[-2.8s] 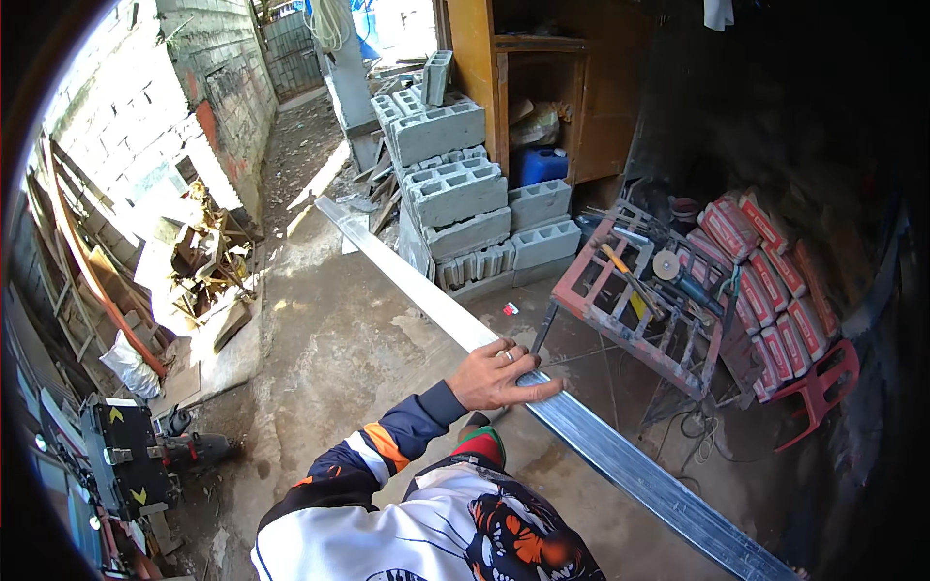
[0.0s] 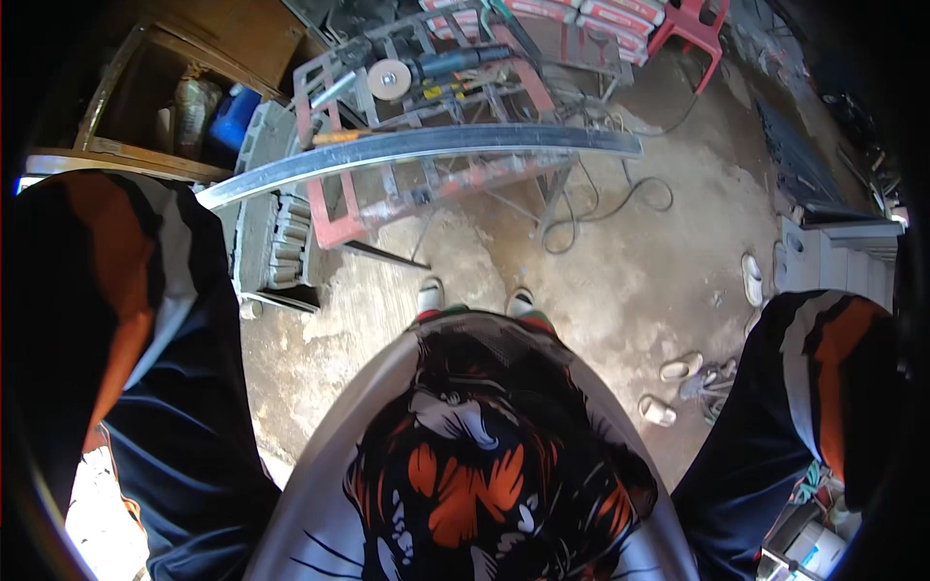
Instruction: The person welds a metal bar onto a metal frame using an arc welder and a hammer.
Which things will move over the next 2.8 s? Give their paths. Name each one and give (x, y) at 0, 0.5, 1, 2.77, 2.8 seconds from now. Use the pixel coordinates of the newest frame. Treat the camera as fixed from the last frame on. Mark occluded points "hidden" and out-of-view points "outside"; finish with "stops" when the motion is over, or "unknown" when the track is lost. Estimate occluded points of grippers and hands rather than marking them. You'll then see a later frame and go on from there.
long silver metal bar: (363, 150) (363, 150) (363, 150) (315, 179) (322, 176)

